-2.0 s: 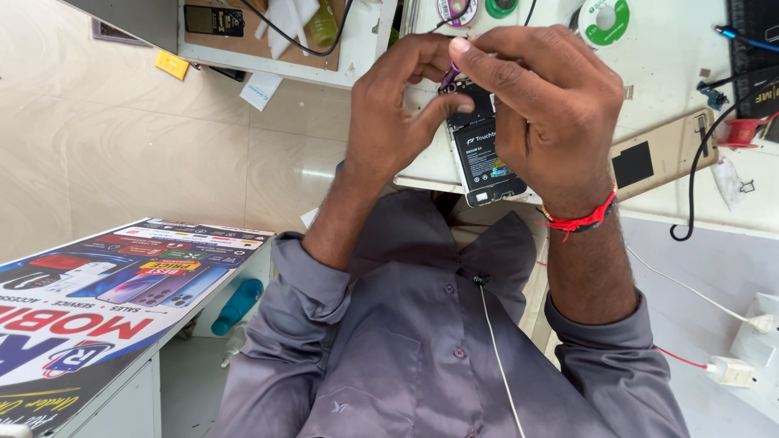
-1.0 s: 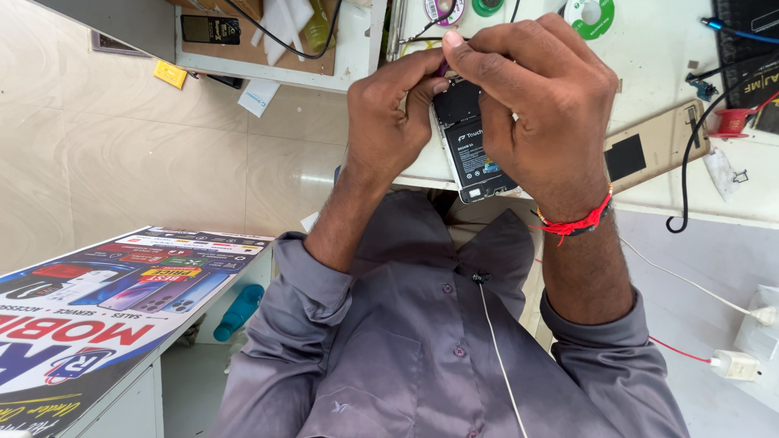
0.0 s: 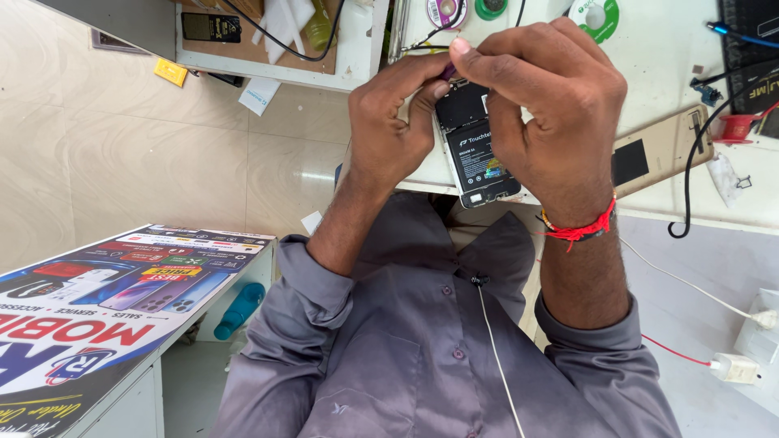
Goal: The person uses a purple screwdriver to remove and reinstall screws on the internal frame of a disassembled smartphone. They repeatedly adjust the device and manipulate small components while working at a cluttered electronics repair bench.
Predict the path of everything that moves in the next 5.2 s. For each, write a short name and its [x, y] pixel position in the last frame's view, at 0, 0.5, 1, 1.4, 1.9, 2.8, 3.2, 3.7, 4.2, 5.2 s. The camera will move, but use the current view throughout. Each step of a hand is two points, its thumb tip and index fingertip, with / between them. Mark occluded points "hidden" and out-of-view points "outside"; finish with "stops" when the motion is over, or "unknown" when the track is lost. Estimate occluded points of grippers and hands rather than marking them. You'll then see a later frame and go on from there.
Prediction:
purple screwdriver: [449, 72] [441, 77] hidden hidden hidden hidden hidden [444, 77] [557, 247] [569, 275]
left hand: [454, 81]/[452, 52] [432, 76]/[446, 53] [453, 73]/[440, 54] [434, 74]/[445, 52] [448, 79]/[442, 61] [449, 86]/[443, 61] [438, 81]/[440, 73] [457, 88]/[456, 65] [549, 264]/[531, 240] [512, 277]/[494, 267]
right hand: [497, 68]/[464, 57] [488, 76]/[451, 62] [483, 79]/[446, 68] [490, 83]/[443, 68] [498, 77]/[450, 67] [488, 75]/[445, 66] [483, 82]/[440, 72] [498, 103]/[453, 90] [571, 250]/[602, 222] [555, 279]/[599, 264]

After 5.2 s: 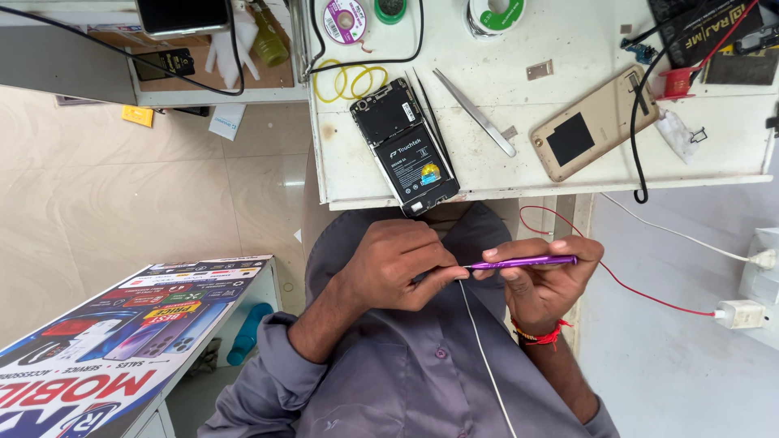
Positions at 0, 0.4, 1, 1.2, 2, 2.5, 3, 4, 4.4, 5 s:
purple screwdriver: [521, 262] [598, 218] [457, 221] [460, 223] [466, 203] [474, 206] [470, 206] [529, 215] [582, 76] [558, 110]
opened smartphone with exposed battery: [404, 147] [404, 147] [410, 152] [414, 154] [412, 161] [421, 179] [416, 180] [398, 171] stops
left hand: [464, 274]/[444, 267] [391, 176]/[378, 163] [386, 121]/[387, 87] [396, 113]/[395, 80] [424, 120]/[418, 86] [448, 168]/[450, 142] [445, 163]/[439, 140] [389, 125]/[401, 110] [392, 117]/[403, 101] [392, 127]/[405, 106]
right hand: [511, 267]/[554, 245] [575, 214]/[636, 167] [449, 233]/[431, 174] [452, 233]/[432, 175] [453, 232]/[433, 191] [462, 233]/[438, 205] [457, 228]/[435, 202] [515, 211]/[505, 204] [546, 92]/[533, 76] [512, 114]/[509, 104]

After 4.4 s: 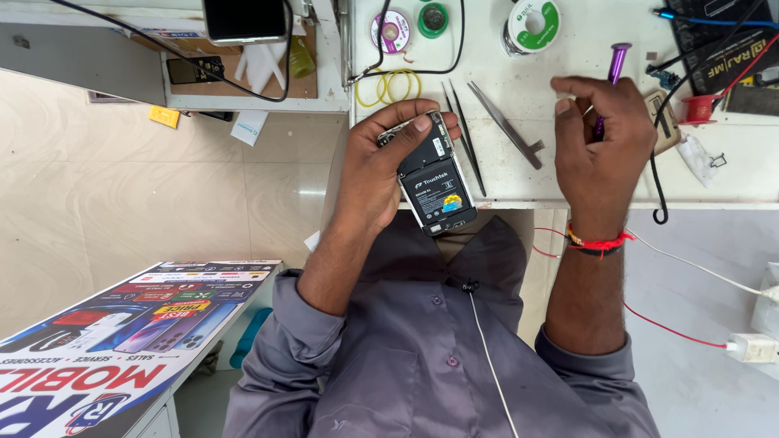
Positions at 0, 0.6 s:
purple screwdriver: [609, 92] [583, 123]
right hand: [572, 106]/[561, 90] [539, 125]/[536, 115]

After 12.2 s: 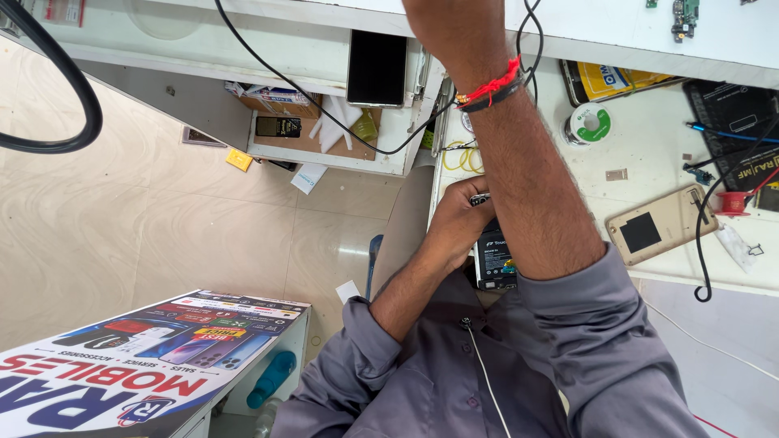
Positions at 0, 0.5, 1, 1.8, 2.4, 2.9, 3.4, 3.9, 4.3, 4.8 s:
purple screwdriver: hidden hidden hidden [619, 242] [545, 234] [578, 214] [591, 233] [570, 249] [553, 254] [570, 247]
left hand: [508, 198]/[517, 185] [510, 199]/[516, 191] [512, 201]/[517, 195] [509, 201]/[519, 190] [502, 198]/[509, 179] [496, 198]/[502, 173] stops

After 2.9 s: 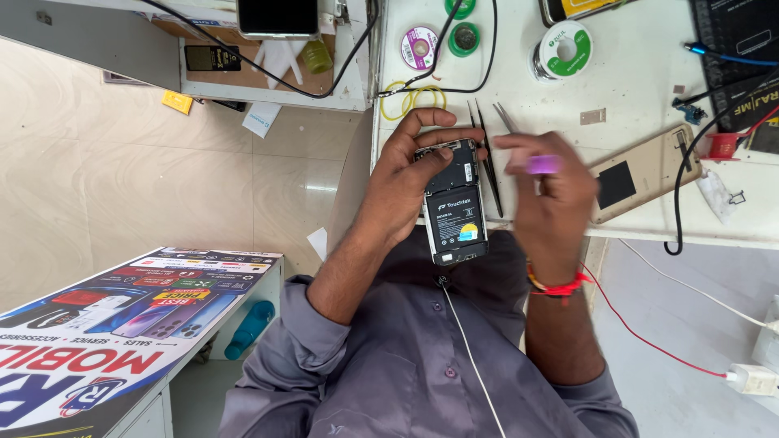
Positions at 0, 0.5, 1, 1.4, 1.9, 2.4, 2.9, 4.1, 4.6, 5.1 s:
purple screwdriver: [542, 168] [558, 190] [535, 210] [515, 218] [536, 207] [547, 160] [546, 158] [545, 159] [542, 164] [540, 166]
right hand: [509, 155]/[502, 149] [531, 170]/[536, 166] [503, 195]/[514, 184] [488, 198]/[497, 193] [507, 188]/[517, 180] [520, 150]/[521, 144] [517, 151]/[520, 143] [517, 150]/[519, 145] [510, 155]/[518, 148] [508, 156]/[517, 150]

